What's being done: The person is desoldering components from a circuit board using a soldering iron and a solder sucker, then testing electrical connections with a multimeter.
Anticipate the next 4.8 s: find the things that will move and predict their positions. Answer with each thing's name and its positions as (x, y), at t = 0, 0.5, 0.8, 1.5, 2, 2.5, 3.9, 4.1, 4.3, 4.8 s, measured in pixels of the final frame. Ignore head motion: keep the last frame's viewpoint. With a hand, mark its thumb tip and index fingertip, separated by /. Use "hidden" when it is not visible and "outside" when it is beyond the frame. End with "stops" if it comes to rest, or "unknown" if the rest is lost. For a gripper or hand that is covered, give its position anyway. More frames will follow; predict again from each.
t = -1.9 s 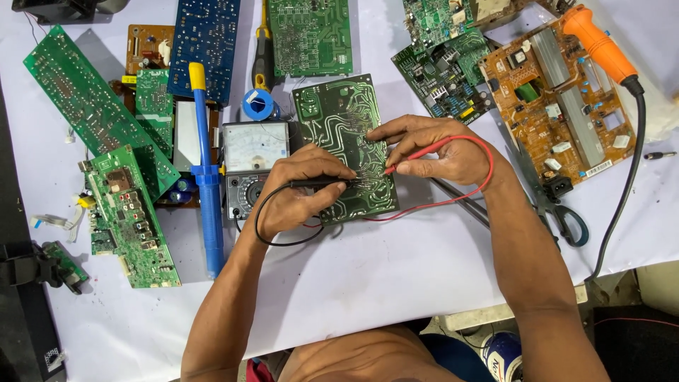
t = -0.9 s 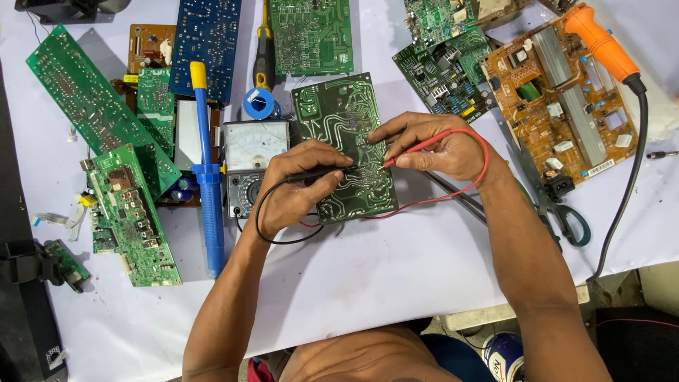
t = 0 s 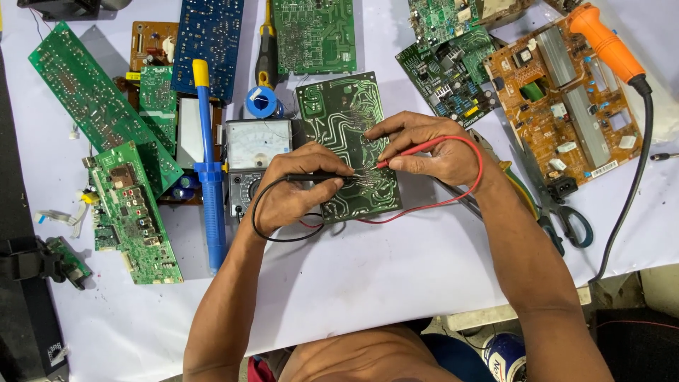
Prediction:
red multimeter probe: (412, 152) (405, 152) (412, 157) (418, 183) (419, 182) (426, 184) (425, 178) (422, 183) (420, 183) (418, 189)
black multimeter probe: (317, 177) (317, 175) (327, 194) (345, 211) (341, 210) (340, 211) (335, 209) (332, 208) (330, 208) (324, 210)
left hand: (340, 184)/(349, 176) (340, 172)/(347, 159) (344, 181)/(350, 165) (363, 201)/(367, 189) (360, 195)/(363, 185) (362, 197)/(365, 188) (361, 200)/(365, 191) (356, 199)/(361, 190) (355, 199)/(360, 191) (354, 205)/(357, 197)
right hand: (389, 168)/(383, 163) (383, 163)/(376, 155) (391, 157)/(387, 146) (400, 176)/(397, 168) (398, 173)/(398, 167) (405, 177)/(403, 173) (407, 176)/(401, 172) (405, 185)/(398, 179) (403, 185)/(397, 179) (399, 190)/(393, 184)

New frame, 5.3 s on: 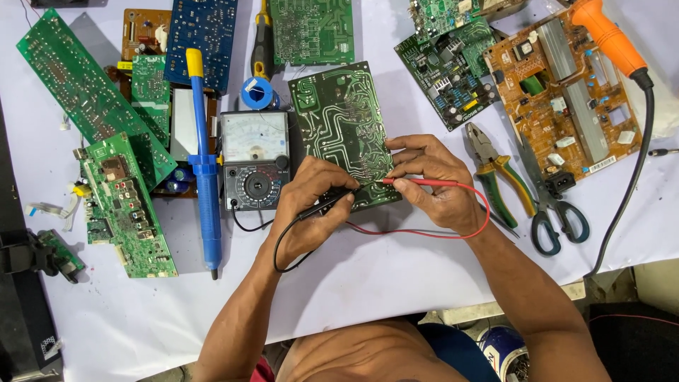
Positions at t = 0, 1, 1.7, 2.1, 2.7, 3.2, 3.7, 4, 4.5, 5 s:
red multimeter probe: (417, 183) (424, 176) (428, 172) (423, 173) (417, 175) (416, 173) (424, 152) (421, 157) (422, 147) (418, 143)
black multimeter probe: (324, 204) (335, 204) (335, 202) (336, 198) (334, 198) (335, 197) (334, 186) (330, 182) (334, 175) (337, 175)
left hand: (351, 194)/(356, 186) (359, 190)/(366, 180) (362, 188)/(368, 177) (358, 182)/(363, 171) (358, 183)/(365, 173) (355, 179)/(361, 168) (357, 169)/(364, 160) (357, 164)/(363, 153) (360, 158)/(365, 145) (359, 155)/(364, 141)
right hand: (397, 181)/(390, 175) (406, 170)/(402, 168) (409, 167)/(403, 165) (406, 166)/(402, 161) (399, 168)/(395, 159) (397, 168)/(392, 157) (401, 150)/(398, 146) (404, 151)/(400, 144) (403, 142)/(399, 135) (396, 139)/(390, 133)

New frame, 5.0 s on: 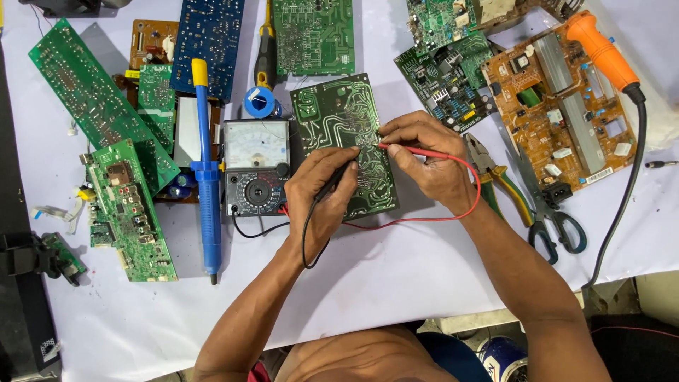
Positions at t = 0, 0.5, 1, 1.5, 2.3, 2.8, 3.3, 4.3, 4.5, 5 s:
red multimeter probe: (412, 151) (406, 161) (404, 158) (403, 158) (407, 163) (406, 170) (408, 168) (408, 168) (412, 169) (414, 163)
black multimeter probe: (332, 180) (335, 184) (326, 186) (325, 186) (322, 192) stops
left hand: (353, 161)/(359, 148) (356, 164)/(361, 151) (346, 164)/(352, 153) (345, 163)/(351, 153) (344, 175)/(352, 169) (344, 178)/(352, 175) (350, 178)/(359, 171) (350, 186)/(358, 184) (349, 186)/(359, 184) (353, 184)/(364, 175)
right hand: (390, 146)/(384, 141) (385, 156)/(382, 144) (386, 155)/(381, 144) (384, 153)/(381, 143) (389, 159)/(384, 150) (387, 166)/(382, 160) (389, 164)/(385, 158) (386, 169)/(382, 161) (391, 171)/(387, 167) (396, 164)/(390, 161)

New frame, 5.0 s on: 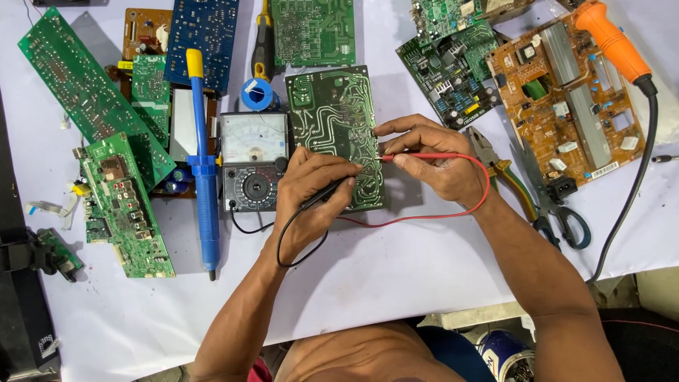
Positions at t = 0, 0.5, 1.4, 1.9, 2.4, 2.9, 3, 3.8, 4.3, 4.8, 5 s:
red multimeter probe: (416, 156) (413, 153) (402, 153) (400, 152) (393, 152) (391, 150) (390, 151) (392, 144) (390, 143) (405, 165) (406, 164)
black multimeter probe: (324, 191) (326, 191) (321, 176) (326, 175) (320, 179) (322, 178) (321, 178) (319, 164) (316, 168) (313, 191) (313, 191)
left hand: (353, 177)/(364, 168) (352, 171)/(362, 160) (347, 160)/(351, 144) (351, 157)/(356, 141) (344, 155)/(347, 142) (345, 156)/(349, 144) (346, 156)/(349, 144) (346, 147)/(350, 134) (340, 147)/(346, 134) (346, 178)/(353, 171) (339, 175)/(347, 167)
right hand: (397, 157)/(391, 154) (393, 151)/(389, 142) (384, 150)/(381, 132) (385, 149)/(381, 135) (376, 149)/(372, 134) (372, 145)/(368, 132) (372, 146)/(368, 132) (374, 136)/(369, 125) (372, 136)/(367, 124) (385, 163)/(379, 155) (386, 164)/(380, 156)

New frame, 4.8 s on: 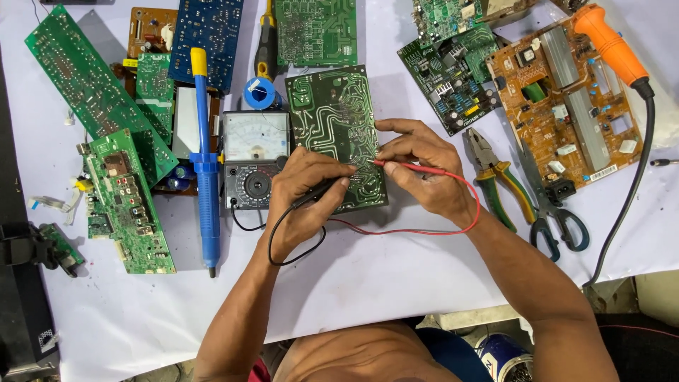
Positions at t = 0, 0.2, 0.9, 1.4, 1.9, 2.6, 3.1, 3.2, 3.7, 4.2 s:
red multimeter probe: (406, 167) (407, 165) (401, 168) (408, 158) (407, 160) (411, 164) (416, 159) (419, 160) (414, 164) (410, 165)
black multimeter probe: (315, 191) (315, 190) (314, 193) (322, 197) (320, 196) (330, 196) (330, 196) (329, 196) (318, 194) (325, 200)
right hand: (386, 164)/(380, 156) (387, 165)/(381, 158) (385, 168)/(377, 159) (388, 158)/(381, 149) (388, 158)/(381, 152) (393, 163)/(387, 161) (400, 162)/(392, 160) (402, 164)/(395, 162) (396, 167)/(388, 164) (393, 168)/(386, 164)

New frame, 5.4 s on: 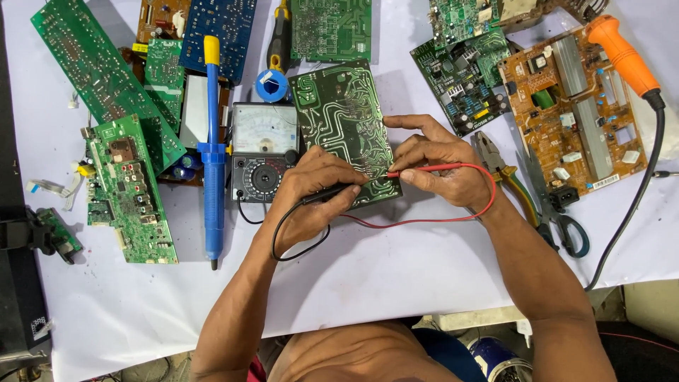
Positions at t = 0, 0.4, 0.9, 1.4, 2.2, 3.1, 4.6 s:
red multimeter probe: (421, 170) (420, 173) (408, 181) (409, 180) (407, 179) (403, 181) (396, 179)
black multimeter probe: (327, 192) (319, 192) (317, 191) (314, 189) (315, 188) (316, 185) (320, 192)
left hand: (359, 189)/(368, 182) (349, 186)/(358, 179) (348, 185)/(358, 177) (344, 183)/(353, 176) (345, 180)/(356, 171) (344, 174)/(355, 165) (347, 181)/(353, 169)
right hand: (404, 175)/(396, 169) (400, 177)/(394, 168) (386, 181)/(380, 171) (387, 179)/(380, 171) (386, 178)/(379, 169) (384, 177)/(378, 169) (381, 177)/(375, 159)

